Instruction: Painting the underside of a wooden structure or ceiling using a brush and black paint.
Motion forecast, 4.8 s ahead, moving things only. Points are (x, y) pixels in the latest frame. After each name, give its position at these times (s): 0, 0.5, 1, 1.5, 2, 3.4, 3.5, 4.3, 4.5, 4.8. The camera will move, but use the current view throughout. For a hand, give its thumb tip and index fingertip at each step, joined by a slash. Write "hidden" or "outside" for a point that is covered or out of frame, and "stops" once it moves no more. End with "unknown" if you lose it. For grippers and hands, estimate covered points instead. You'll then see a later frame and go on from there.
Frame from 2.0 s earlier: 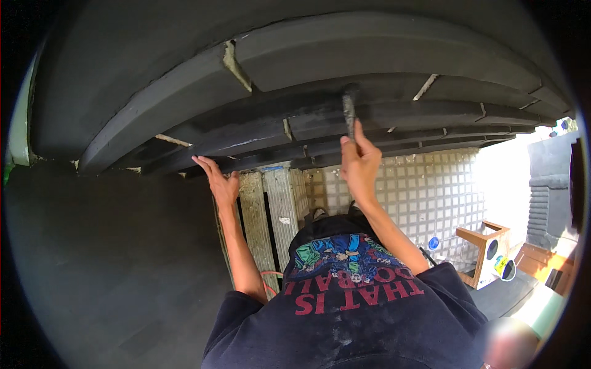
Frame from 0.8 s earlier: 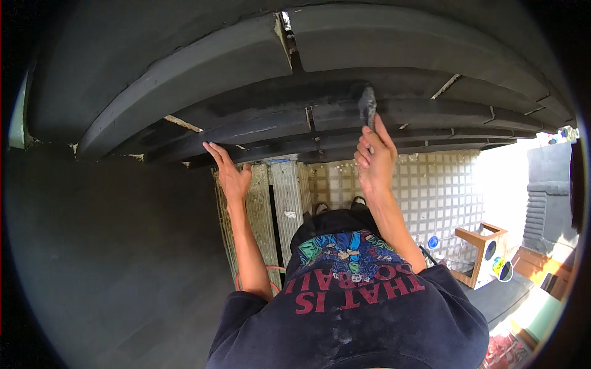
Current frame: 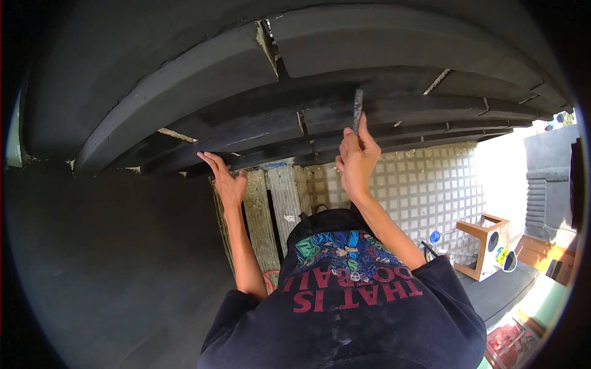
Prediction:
paint-stained flat paintbrush: (357, 110) (323, 118) (443, 107) (312, 131) (399, 191) hidden hidden (470, 231) (468, 212) (477, 213)
left hand: (242, 172)/(207, 149) (239, 173)/(206, 150) (238, 172)/(206, 149) (240, 169)/(207, 149) (304, 210)/(297, 200) (458, 161)/(455, 161) (459, 157)/(457, 158) (497, 144)/(496, 143) (521, 165)/(520, 168) (520, 188)/(518, 189)
right hand: (346, 134)/(358, 113) (333, 142)/(335, 119) (428, 121)/(431, 108) (320, 156)/(320, 132) (405, 207)/(405, 206) (424, 246)/(418, 249) (431, 244)/(425, 247) (471, 228)/(466, 227) (469, 208)/(466, 205) (480, 209)/(475, 210)

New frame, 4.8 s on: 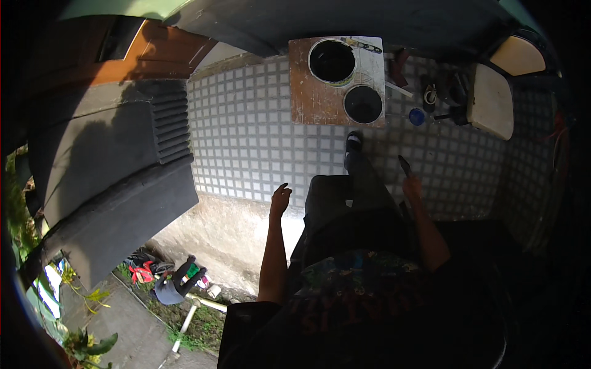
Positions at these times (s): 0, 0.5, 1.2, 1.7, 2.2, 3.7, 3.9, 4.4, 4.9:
paint-stained flat paintbrush: (406, 168) (368, 132) (366, 119) (366, 128) (365, 121) (362, 127) (362, 128) (391, 164) (338, 237)
left hand: (289, 190)/(288, 184) (330, 138)/(329, 133) (343, 119)/(339, 120) (342, 119)/(339, 119) (346, 120)/(338, 119) (346, 117)/(339, 116) (348, 117)/(340, 115) (311, 141)/(309, 134) (294, 138)/(290, 135)
right hand: (407, 177)/(408, 172) (364, 150)/(369, 137) (361, 138)/(365, 126) (361, 140)/(368, 135) (365, 133)/(360, 131) (358, 145)/(362, 133) (362, 141)/(365, 132) (380, 171)/(376, 170) (328, 232)/(329, 232)

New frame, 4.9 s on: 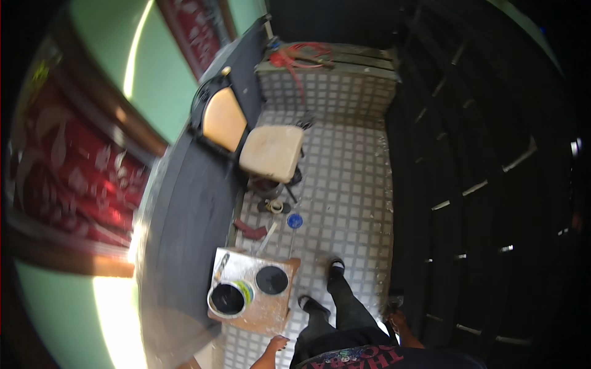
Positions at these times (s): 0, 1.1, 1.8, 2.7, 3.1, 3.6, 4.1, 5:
paint-stained flat paintbrush: (394, 306) (402, 213) (402, 95) (411, 36) (414, 28) (416, 29) (417, 27) (422, 33)
left hand: (291, 339)/(289, 341) (277, 224)/(278, 228) (370, 87)/(369, 91) (404, 35)/(402, 39) (407, 26)/(403, 27) (410, 26)/(406, 27) (413, 24)/(409, 24) (415, 33)/(416, 34)
right hand: (389, 316)/(388, 315) (395, 218)/(395, 217) (396, 101)/(400, 100) (401, 42)/(409, 40) (418, 44)/(422, 41) (418, 46)/(421, 46) stops

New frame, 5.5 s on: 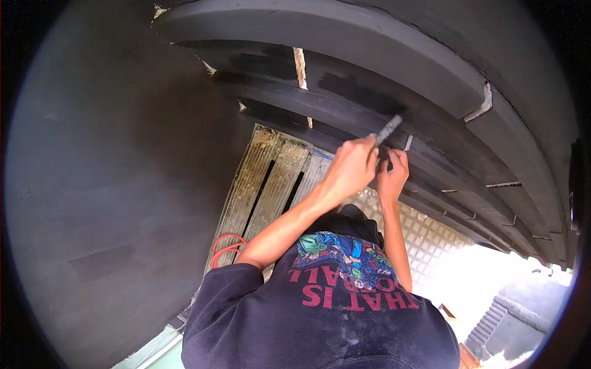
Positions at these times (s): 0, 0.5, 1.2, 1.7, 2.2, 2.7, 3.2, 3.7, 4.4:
paint-stained flat paintbrush: (386, 132) (298, 95) (307, 92) (321, 95) (323, 97) (349, 111) (306, 101) (327, 117) (360, 134)
left hand: (373, 151)/(374, 143) (295, 123)/(289, 108) (309, 121)/(301, 105) (321, 123)/(313, 105) (327, 124)/(318, 105) (347, 136)/(341, 119) (307, 121)/(299, 111) (326, 136)/(318, 122) (356, 150)/(361, 146)

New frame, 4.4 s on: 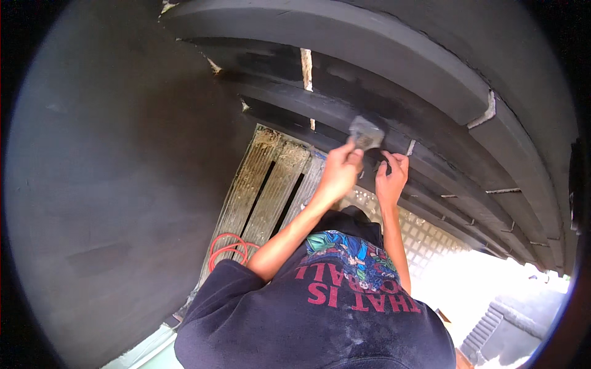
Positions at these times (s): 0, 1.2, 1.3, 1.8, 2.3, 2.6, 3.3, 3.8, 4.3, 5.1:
paint-stained flat paintbrush: (364, 137) (300, 102) (304, 103) (402, 151) (303, 105) (298, 98) (305, 106) (309, 113) (336, 123) (412, 147)
left hand: (360, 153)/(364, 149) (295, 112)/(302, 109) (300, 114)/(306, 113) (392, 162)/(393, 168) (297, 118)/(301, 110) (297, 117)/(287, 100) (311, 127)/(297, 113) (313, 135)/(304, 121) (332, 146)/(324, 125) (398, 175)/(399, 151)
right hand: (385, 165)/(385, 151) (370, 169)/(370, 156) (371, 169)/(370, 156) (371, 172)/(378, 159) (370, 171)/(369, 157) (375, 166)/(373, 153) (377, 166)/(376, 155) (381, 165)/(378, 153) (379, 165)/(377, 153) (385, 177)/(386, 174)

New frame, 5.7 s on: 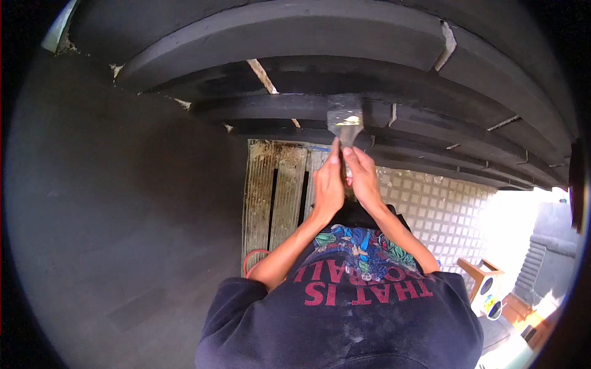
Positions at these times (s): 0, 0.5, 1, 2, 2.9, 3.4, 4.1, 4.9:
paint-stained flat paintbrush: (346, 126) (385, 118) (383, 120) (427, 131) (413, 119) (426, 120) (346, 109) (387, 120)
left hand: (332, 157)/(333, 142) (303, 128)/(309, 120) (302, 133)/(308, 118) stops
right hand: (348, 150)/(341, 158) (391, 135)/(388, 136) (375, 137)/(375, 136) (416, 145)/(417, 145) (420, 133)/(422, 137) (410, 129)/(414, 129) (348, 133)/(350, 118) (379, 145)/(392, 127)

